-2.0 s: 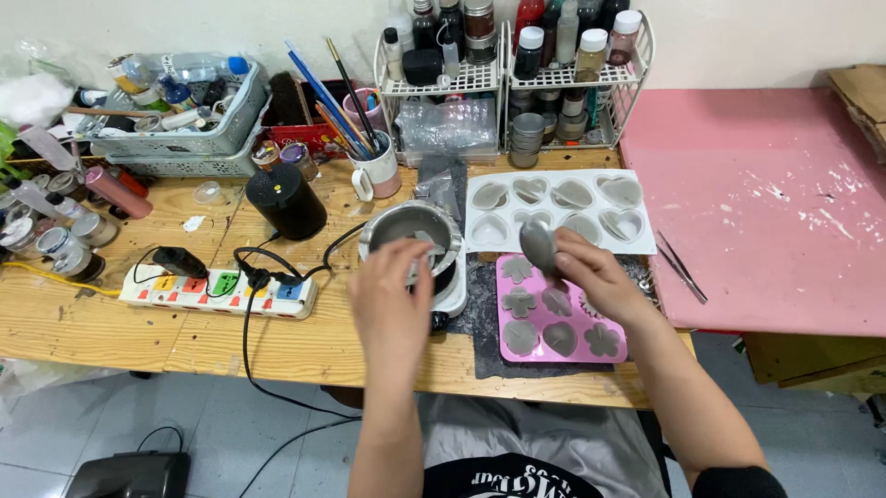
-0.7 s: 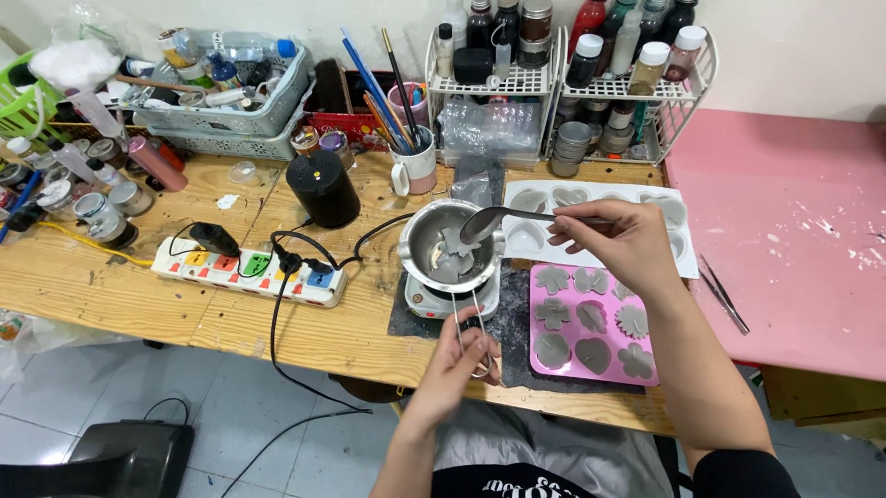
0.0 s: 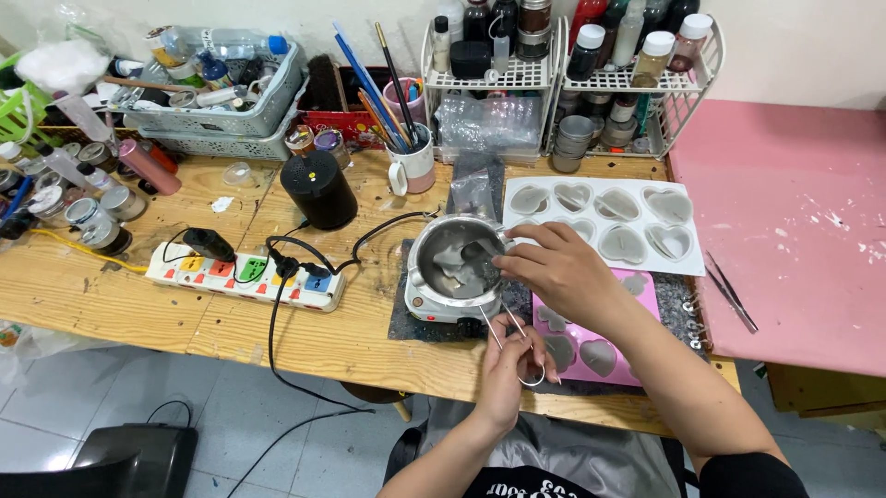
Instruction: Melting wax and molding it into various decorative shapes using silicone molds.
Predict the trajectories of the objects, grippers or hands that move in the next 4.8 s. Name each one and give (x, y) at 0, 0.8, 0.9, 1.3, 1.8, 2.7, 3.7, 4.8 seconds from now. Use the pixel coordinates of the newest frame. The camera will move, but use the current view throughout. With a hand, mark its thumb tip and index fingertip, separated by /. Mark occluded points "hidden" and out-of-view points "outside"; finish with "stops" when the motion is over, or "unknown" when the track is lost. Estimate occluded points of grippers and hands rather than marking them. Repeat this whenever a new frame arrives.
gray wax pieces: (457, 267) (467, 278) (467, 276) (467, 271) (469, 275) (470, 279) (467, 271) (468, 270)
left hand: (523, 335)/(523, 327) (531, 341)/(536, 333) (531, 342)/(536, 333) (529, 342)/(535, 334) (531, 344)/(536, 336) (510, 334)/(524, 336) (486, 328)/(524, 336) (492, 329)/(524, 339)

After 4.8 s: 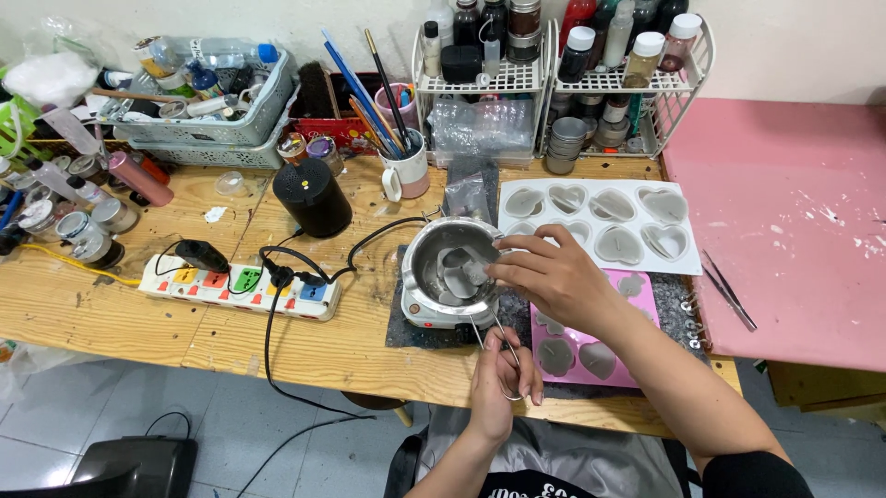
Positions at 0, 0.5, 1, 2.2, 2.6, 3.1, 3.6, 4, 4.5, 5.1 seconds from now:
right hand: (501, 284)/(490, 269) (507, 286)/(497, 270) (501, 284)/(492, 267) (492, 295)/(479, 279) (491, 280)/(480, 265) (486, 287)/(475, 273) (501, 278)/(490, 264) (500, 276)/(493, 264) (522, 263)/(512, 261) (501, 280)/(492, 267)

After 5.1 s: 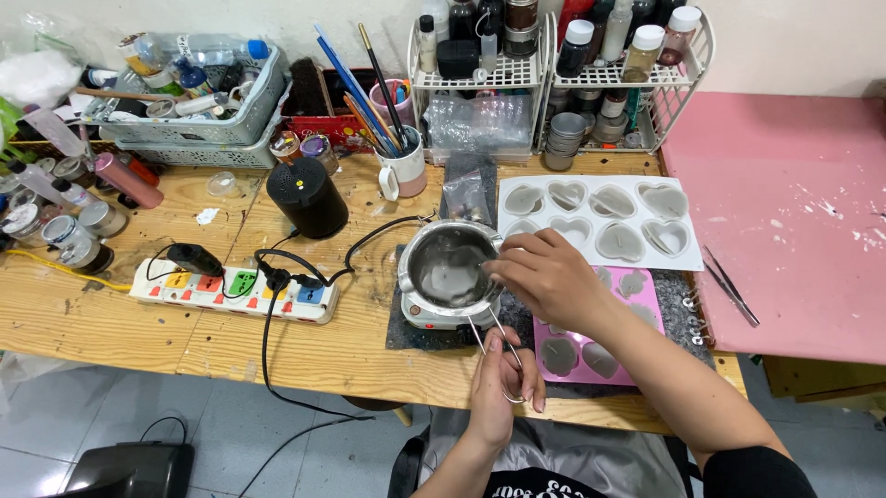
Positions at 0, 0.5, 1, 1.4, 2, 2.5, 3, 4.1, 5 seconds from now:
metal spoon: (479, 271) (495, 267) (468, 265) (462, 274) (465, 279) (463, 277) (456, 266) stops
right hand: (500, 281)/(490, 268) (510, 249)/(499, 256) (495, 290)/(487, 274) (500, 302)/(480, 285) (492, 302)/(474, 283) (498, 303)/(480, 286) (471, 274)/(464, 266) (463, 262)/(472, 259) (473, 287)/(460, 275)

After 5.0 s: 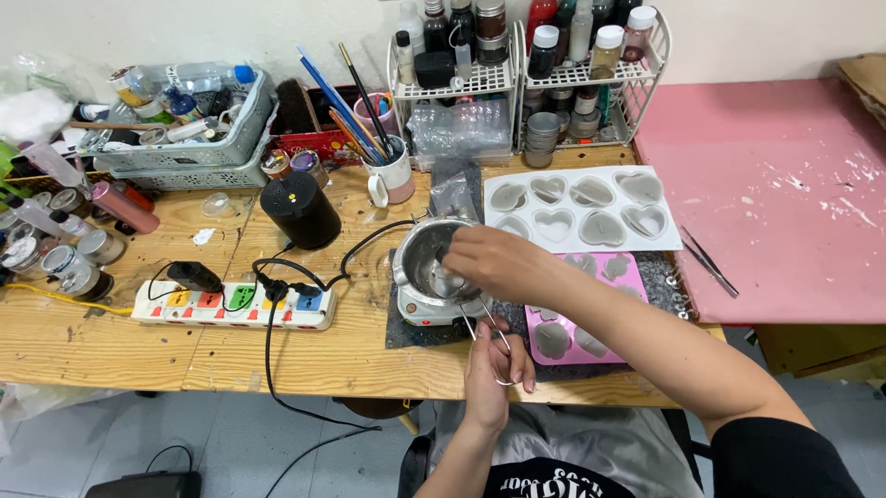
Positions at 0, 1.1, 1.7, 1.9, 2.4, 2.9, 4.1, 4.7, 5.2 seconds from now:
metal spoon: (447, 260) (448, 266) (461, 259) (458, 256) (436, 259) (447, 257) (465, 243) (463, 242) (461, 257)
gray wax pieces: (447, 279) (451, 281) (444, 273) (441, 270) (439, 274) (438, 274) (450, 263) (446, 261) (427, 260)
left hand: (475, 325)/(510, 328) (472, 327)/(505, 335) (490, 326)/(519, 329) (491, 326)/(520, 327) (469, 324)/(507, 322) (461, 322)/(499, 322) (454, 319)/(488, 322) (462, 320)/(494, 323) (465, 322)/(494, 328)
right hand: (464, 277)/(451, 265) (463, 268)/(459, 263) (486, 275)/(479, 260) (480, 277)/(473, 262) (459, 287)/(445, 276) (449, 251)/(455, 243) (480, 257)/(480, 246) (481, 265)/(474, 249) (485, 269)/(470, 259)

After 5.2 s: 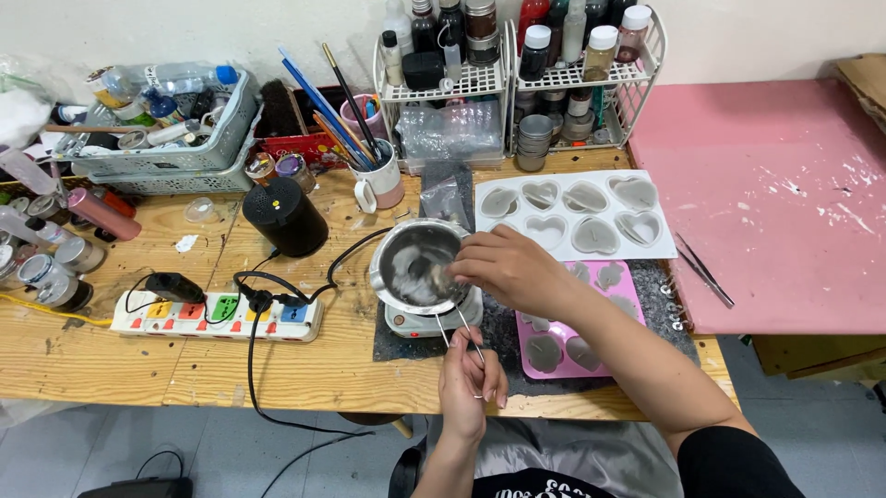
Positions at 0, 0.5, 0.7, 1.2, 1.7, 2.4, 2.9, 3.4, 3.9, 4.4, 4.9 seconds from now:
steel melting pot with wire handle: (424, 267) (431, 266) (431, 267) (439, 264) (441, 265) (437, 261) (429, 255) (434, 259) (443, 255) (444, 259) (448, 265)
metal spoon: (446, 273) (447, 245) (455, 251) (459, 250) (462, 285) (460, 281) (452, 258) (439, 270) (449, 283) (458, 268) (470, 251)
gray wax pieces: (411, 275) (423, 278) (423, 279) (425, 278) (421, 275) (423, 268) (430, 272) (444, 279) (456, 287) (444, 281) (462, 288)
left hand: (451, 337)/(481, 343) (459, 336)/(490, 345) (460, 340)/(489, 349) (471, 339)/(502, 349) (473, 340)/(506, 348) (468, 335)/(499, 344) (400, 335)/(407, 307) (367, 307)/(389, 288) (367, 302)/(385, 281) (371, 316)/(386, 292) (374, 332)/(396, 300)
right hand: (471, 285)/(455, 274) (472, 267)/(463, 251) (491, 275)/(471, 264) (496, 276)/(469, 262) (491, 301)/(479, 286) (477, 283)/(477, 272) (457, 255)/(460, 245) (438, 263)/(435, 256) (476, 295)/(460, 288) (460, 266)/(456, 256) (488, 262)/(476, 250)

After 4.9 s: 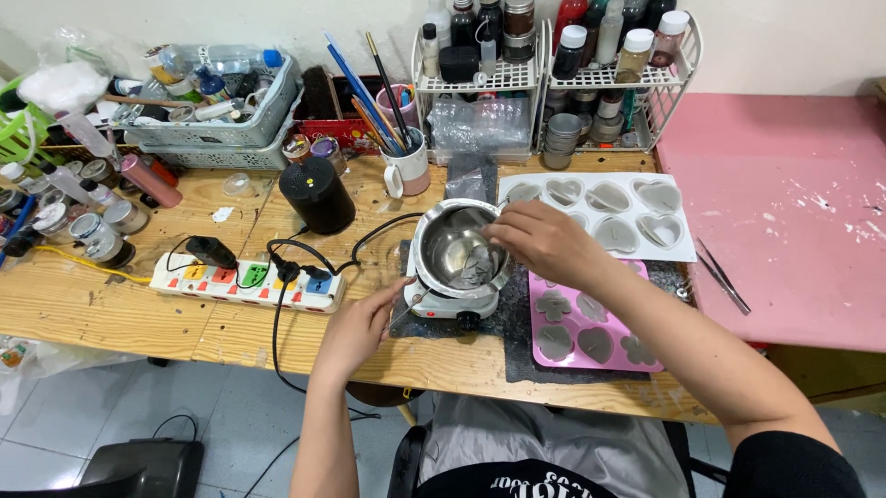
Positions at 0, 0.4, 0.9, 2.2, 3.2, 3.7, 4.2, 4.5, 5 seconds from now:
metal spoon: (483, 232) (489, 245) (479, 242) (463, 260) (472, 266) (475, 256) (478, 244) (488, 261) (464, 251)
gray wax pieces: (473, 267) (474, 260) (459, 256) (450, 269) (462, 277) (459, 272) (461, 269) (455, 276) (458, 269)
left hand: (386, 306)/(409, 278) (411, 318)/(418, 298) (462, 341)/(464, 317) (482, 318)/(504, 332) (476, 322)/(495, 339) (477, 322)/(495, 339) (484, 326)/(502, 343) stops
right hand: (500, 244)/(489, 232) (520, 250)/(513, 239) (506, 256)/(495, 235) (479, 294)/(471, 277) (496, 285)/(486, 274) (495, 271)/(493, 260) (511, 274)/(486, 259) (501, 252)/(505, 249) (490, 268)/(481, 255)

